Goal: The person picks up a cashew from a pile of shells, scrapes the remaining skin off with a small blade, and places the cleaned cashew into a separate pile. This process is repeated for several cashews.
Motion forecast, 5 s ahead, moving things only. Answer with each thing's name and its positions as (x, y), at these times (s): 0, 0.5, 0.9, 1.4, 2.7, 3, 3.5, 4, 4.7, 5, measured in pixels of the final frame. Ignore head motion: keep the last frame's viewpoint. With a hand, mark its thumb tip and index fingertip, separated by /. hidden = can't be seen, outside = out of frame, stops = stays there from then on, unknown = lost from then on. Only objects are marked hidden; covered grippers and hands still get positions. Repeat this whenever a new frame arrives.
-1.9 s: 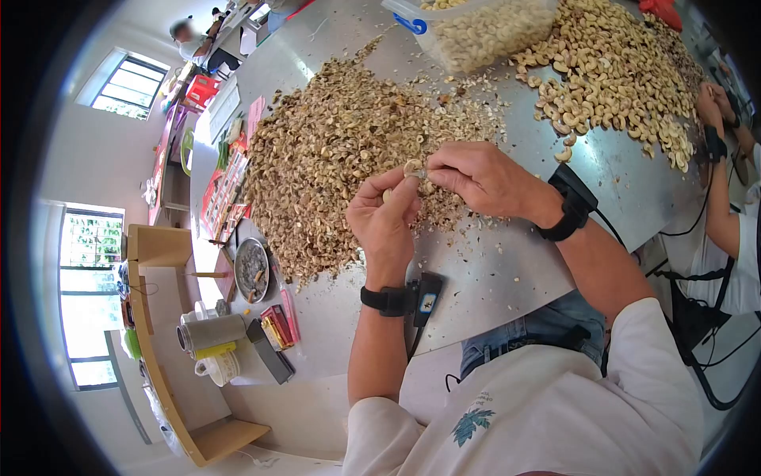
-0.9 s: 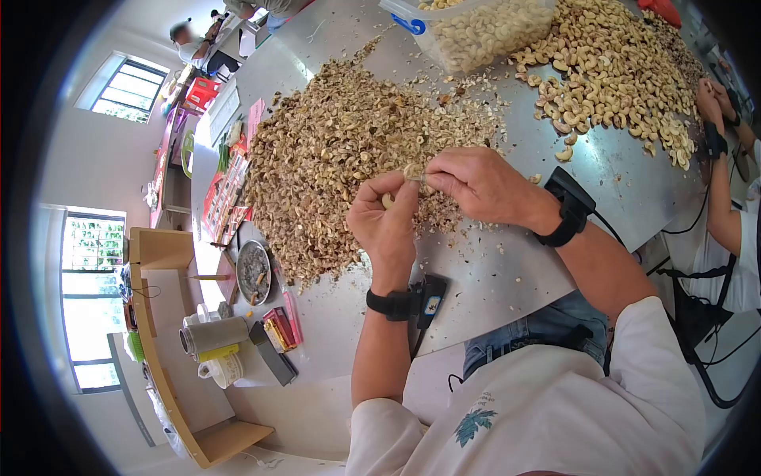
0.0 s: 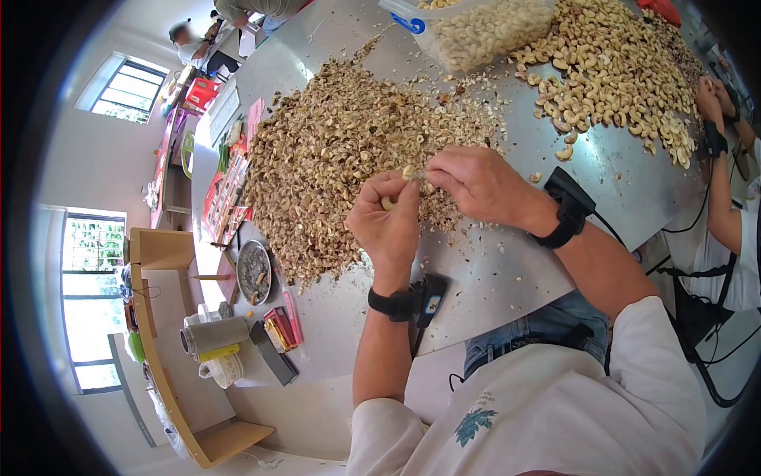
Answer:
small metal blade: (421, 175) (432, 166) (441, 159) (448, 162) (442, 174) (442, 177) (430, 172) stops
pale cashew: (409, 173) (417, 175) (428, 174) (422, 169) (428, 180) (427, 184) (421, 180) (420, 177) stops
left hand: (413, 185)/(406, 183) (418, 187)/(410, 182) (423, 184)/(421, 171) (421, 177)/(426, 161) (413, 183)/(421, 172) (410, 185)/(419, 176) (404, 181)/(414, 172) stops
right hand: (434, 178)/(441, 177) (439, 152)/(444, 153) (438, 168)/(449, 176) (436, 171)/(454, 175) (448, 190)/(434, 174) (448, 190)/(433, 176) (435, 179)/(425, 170) (438, 181)/(426, 169) (440, 167)/(429, 161) (437, 176)/(425, 169)

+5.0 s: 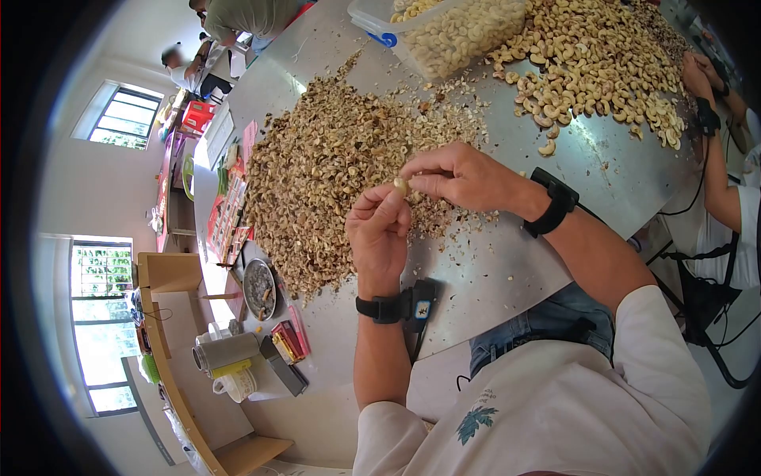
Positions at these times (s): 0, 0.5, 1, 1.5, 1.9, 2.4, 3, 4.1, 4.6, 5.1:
pale cashew: hidden (377, 213) (377, 217) (376, 217) (379, 216) (381, 222) (385, 223) stops
left hand: (394, 195)/(394, 185) (400, 196)/(387, 177) (404, 198)/(389, 181) (404, 198)/(383, 176) (406, 197)/(386, 176) (377, 190)/(378, 178) (380, 190)/(380, 176) (384, 189)/(393, 177) stops
right hand: (415, 186)/(405, 180) (414, 195)/(402, 183) (416, 197)/(408, 190) (411, 194)/(408, 195) (421, 171)/(417, 165) (413, 183)/(409, 178) (414, 195)/(407, 181) (413, 184)/(403, 171) (415, 192)/(402, 175) (412, 188)/(405, 181)

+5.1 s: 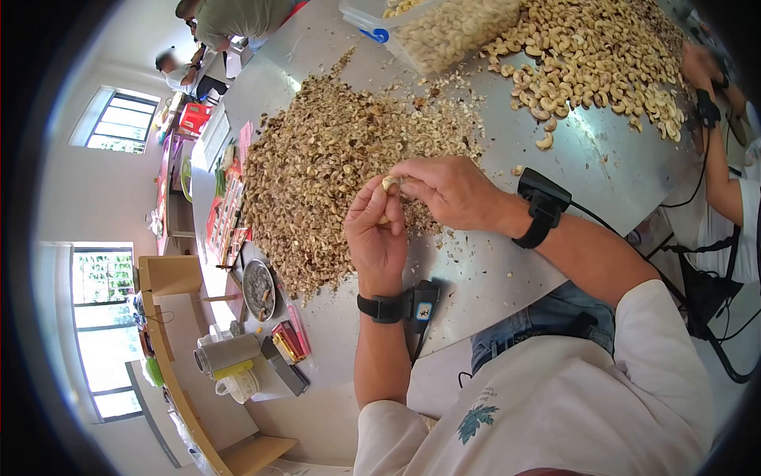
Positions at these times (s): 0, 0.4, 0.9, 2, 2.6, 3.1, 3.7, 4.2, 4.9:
small metal blade: (398, 182) (400, 183) (399, 182) (398, 181) (426, 151) (421, 162) (492, 78) (550, 90) (445, 147)
pale cashew: (383, 220) (382, 220) (381, 220) (381, 219) (384, 220) (383, 217) (381, 214) (393, 221) (407, 227)
pale cashew: hidden hidden hidden hidden hidden hidden hidden (543, 116) (413, 183)
left hand: (374, 190)/(381, 173) (371, 188)/(377, 173) (370, 189)/(377, 173) (369, 190)/(375, 174) (376, 191)/(374, 174) (392, 193)/(386, 175) (348, 189)/(373, 190) (371, 181)/(394, 190) (416, 191)/(409, 174)
right hand: (407, 186)/(400, 178) (405, 189)/(394, 174) (406, 191)/(392, 178) (404, 192)/(391, 179) (412, 163)/(411, 159) (405, 179)/(405, 183) (478, 80)/(493, 91) (542, 103)/(552, 102) (435, 168)/(450, 163)

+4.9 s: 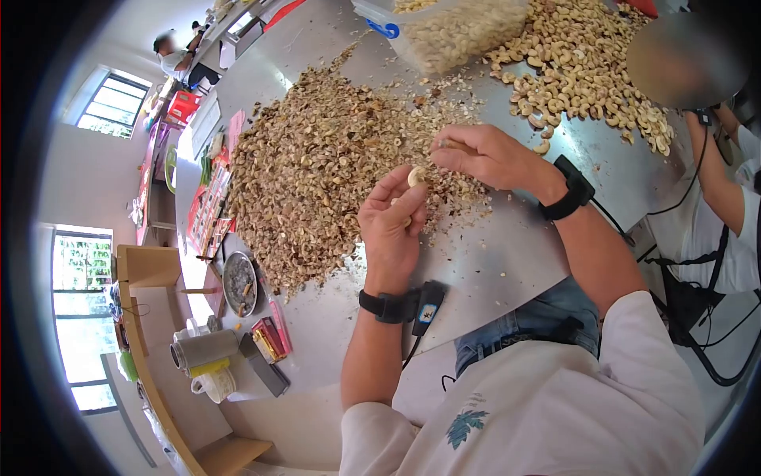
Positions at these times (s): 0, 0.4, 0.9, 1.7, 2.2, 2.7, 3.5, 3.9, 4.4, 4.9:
small metal blade: (449, 144) (424, 174) (410, 178) (411, 174) (424, 157) (411, 183) (422, 164) (413, 179) (416, 173) (413, 180)
pale cashew: (405, 221) (400, 219) (395, 219) (396, 217) (384, 201) stops
pale cashew: (415, 177) (408, 174) (400, 176) stops
left hand: (417, 185)/(410, 169) (409, 183)/(405, 171) (403, 184)/(404, 179) (402, 183)/(399, 179) (412, 184)/(399, 178) stops
right hand: (439, 164)/(452, 161) (432, 181)/(432, 172) (429, 185)/(424, 172) (424, 183)/(423, 173) (432, 165)/(433, 157) (427, 187)/(426, 176) (431, 173)/(432, 165) (428, 185)/(428, 178) (427, 176)/(425, 167) (428, 188)/(425, 178)

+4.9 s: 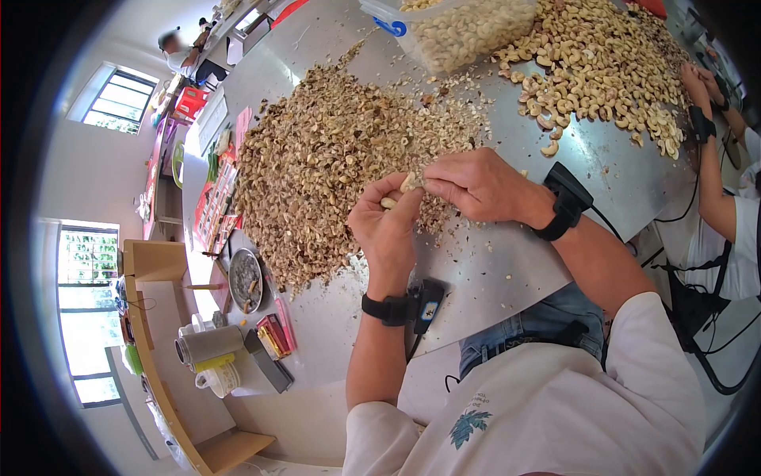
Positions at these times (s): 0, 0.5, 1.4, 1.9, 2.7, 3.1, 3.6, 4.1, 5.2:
small metal blade: (420, 181) (428, 162) hidden hidden (432, 164) (428, 171) (440, 151) (433, 161) hidden
pale cashew: (388, 202) (386, 202) (391, 202) (394, 203) (394, 201) (394, 198) (397, 200) (405, 217) outside
pale cashew: (409, 181) (406, 181) (433, 187) (415, 182) (416, 184) (412, 175) (421, 181) (411, 177) outside
left hand: (417, 190)/(405, 178) (414, 188)/(401, 178) (439, 196)/(434, 188) (424, 190)/(415, 188) (423, 190)/(414, 182) (419, 186)/(412, 173) (423, 190)/(416, 177) (400, 182)/(410, 162) outside
right hand: (434, 189)/(432, 179) (436, 167)/(442, 167) (435, 175)/(437, 186) (447, 162)/(447, 155) (439, 167)/(448, 171) (440, 172)/(441, 167) (446, 154)/(459, 161) (445, 164)/(448, 158) (585, 59)/(581, 66)

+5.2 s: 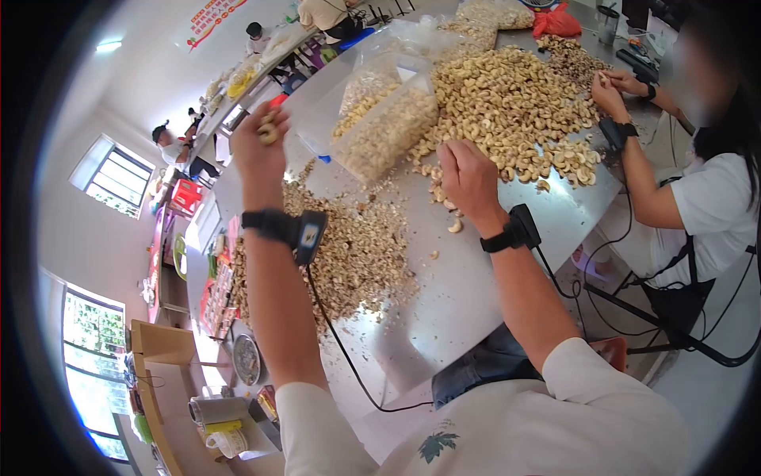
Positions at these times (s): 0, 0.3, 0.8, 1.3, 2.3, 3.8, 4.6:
small metal blade: hidden hidden (480, 149) (442, 173) (360, 230) (354, 240) (352, 242)
left hand: (262, 109)/(269, 99) (284, 125)/(292, 118) (144, 201)/(166, 205) unknown
right hand: (445, 148)/(448, 154) (481, 135)/(484, 145) (467, 145)/(474, 160) (464, 144)/(479, 152) (351, 249)/(360, 247) (359, 244)/(363, 241) (358, 244)/(363, 242)

